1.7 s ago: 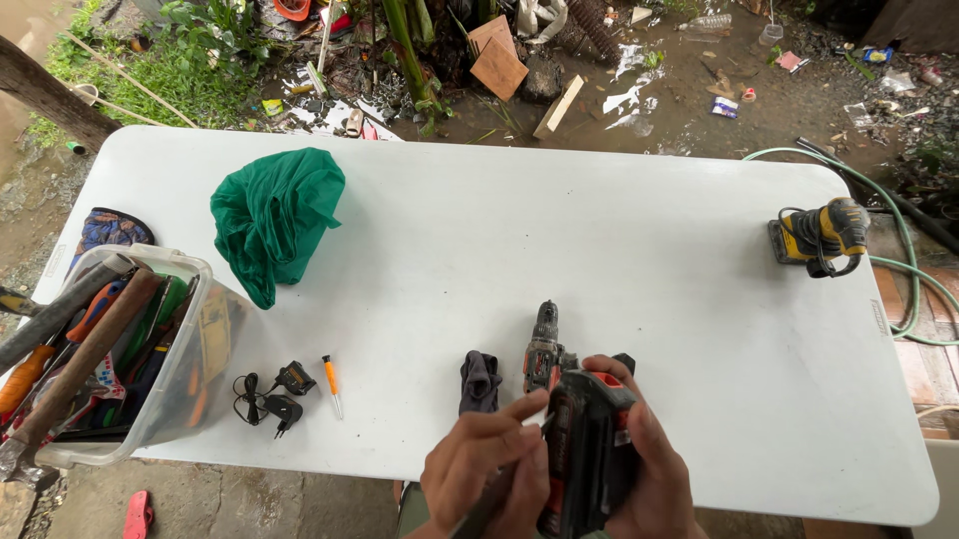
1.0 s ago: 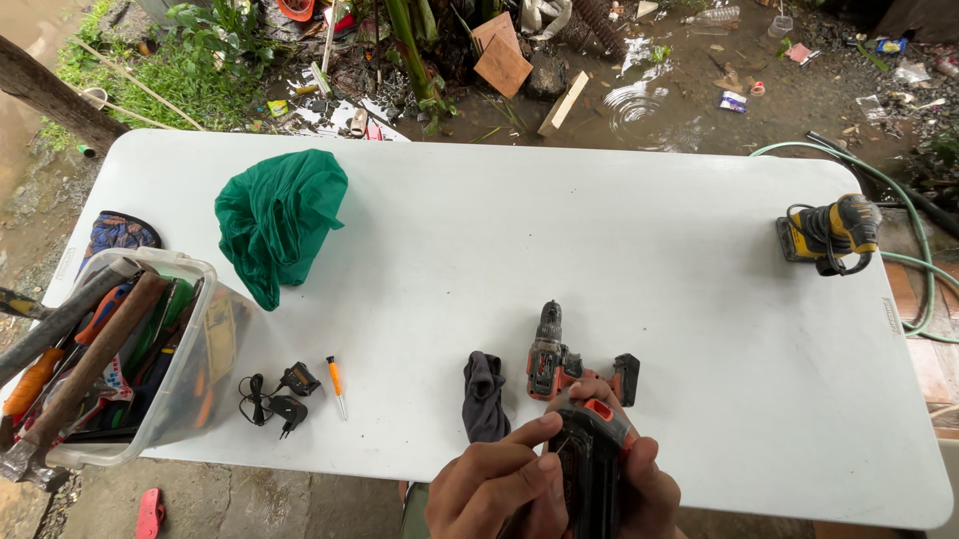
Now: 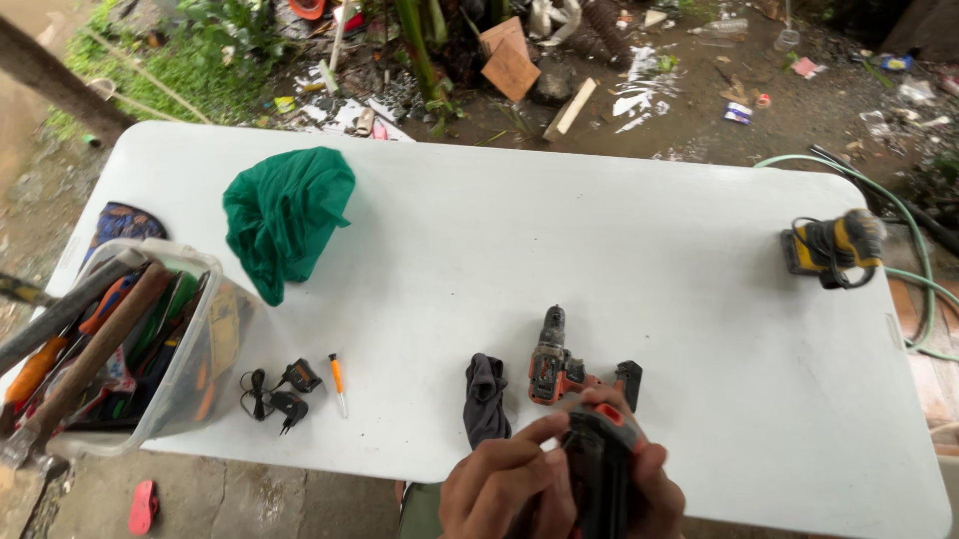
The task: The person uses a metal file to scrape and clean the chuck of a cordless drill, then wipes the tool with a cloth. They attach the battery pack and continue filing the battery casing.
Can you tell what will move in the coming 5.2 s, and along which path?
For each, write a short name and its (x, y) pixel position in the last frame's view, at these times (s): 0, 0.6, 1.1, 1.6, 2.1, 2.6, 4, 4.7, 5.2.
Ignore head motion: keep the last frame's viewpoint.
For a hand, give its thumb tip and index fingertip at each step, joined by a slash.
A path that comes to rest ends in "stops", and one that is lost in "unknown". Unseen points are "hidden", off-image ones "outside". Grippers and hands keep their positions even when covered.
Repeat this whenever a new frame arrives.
black and orange battery pack: (598, 472) (628, 439) (613, 429) (597, 461) (605, 473) (574, 487) (502, 438) (501, 418) (499, 395)
flat metal file: hidden hidden hidden hidden hidden hidden (340, 466) (383, 453) (365, 430)
left hand: (573, 454)/(557, 459) (577, 430)/(570, 453) (542, 435)/(535, 453) (561, 458)/(551, 474) (567, 465)/(552, 477) (537, 482)/(519, 494) (440, 410)/(427, 413) (440, 389)/(426, 400) (445, 367)/(422, 387)
right hand: (669, 442)/(590, 401) (682, 409)/(613, 388) (662, 394)/(596, 379) (650, 423)/(576, 407) (664, 444)/(586, 410) (639, 468)/(563, 422) (506, 425)/(526, 373) (494, 411)/(528, 364) (506, 387)/(530, 343)

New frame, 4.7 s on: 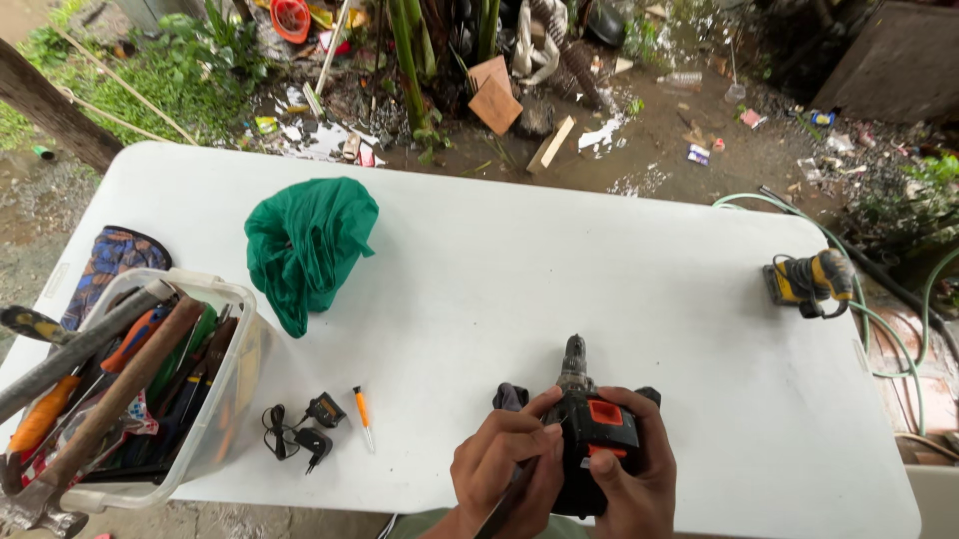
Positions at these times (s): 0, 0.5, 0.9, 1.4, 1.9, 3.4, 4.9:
black and orange battery pack: (593, 454) (585, 429) (556, 436) (537, 422) (534, 453) (511, 449) (508, 442)
flat metal file: (508, 499) (477, 475) (440, 450) (443, 434) (428, 480) (410, 472) (381, 469)
left hand: (555, 428)/(549, 441) (552, 406)/(534, 427) (535, 399)/(529, 401) (500, 398)/(494, 397) (508, 448)/(484, 443) (485, 427)/(472, 423) (473, 418)/(456, 421)
right hand: (598, 448)/(605, 397) (604, 423)/(602, 376) (611, 394)/(565, 365) (579, 378)/(536, 356) (585, 410)/(530, 378) (561, 408)/(523, 369) (547, 405)/(526, 364)

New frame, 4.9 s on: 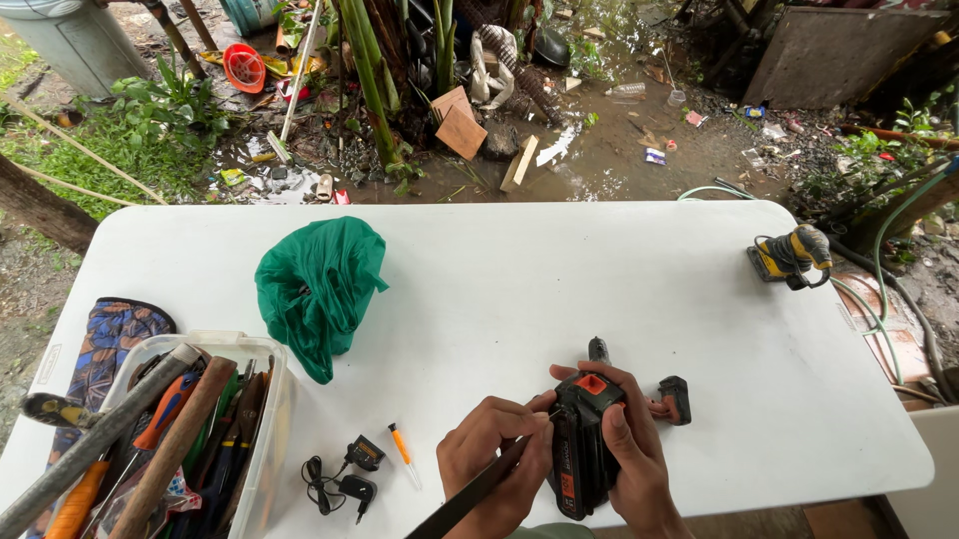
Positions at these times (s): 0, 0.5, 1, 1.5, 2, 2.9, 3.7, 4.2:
black and orange battery pack: (583, 443) (582, 443) (581, 442) (586, 442) (584, 449) (592, 449) (623, 448) (659, 443)
flat metal file: (472, 491) (469, 494) (476, 494) (485, 498) (485, 497) (499, 515) (564, 527) (569, 517)
left hand: (550, 424)/(536, 430) (552, 424)/(541, 433) (545, 419)/(533, 432) (558, 426)/(545, 434) (560, 440)/(544, 444) (561, 462)/(553, 469) (620, 482)/(605, 494) (638, 469)/(624, 475)
right hand: (618, 399)/(579, 366) (616, 401)/(582, 367) (612, 400)/(581, 366) (625, 402)/(586, 368) (618, 412)/(582, 371) (609, 442)/(607, 378) (659, 454)/(641, 396) (679, 466)/(673, 384)

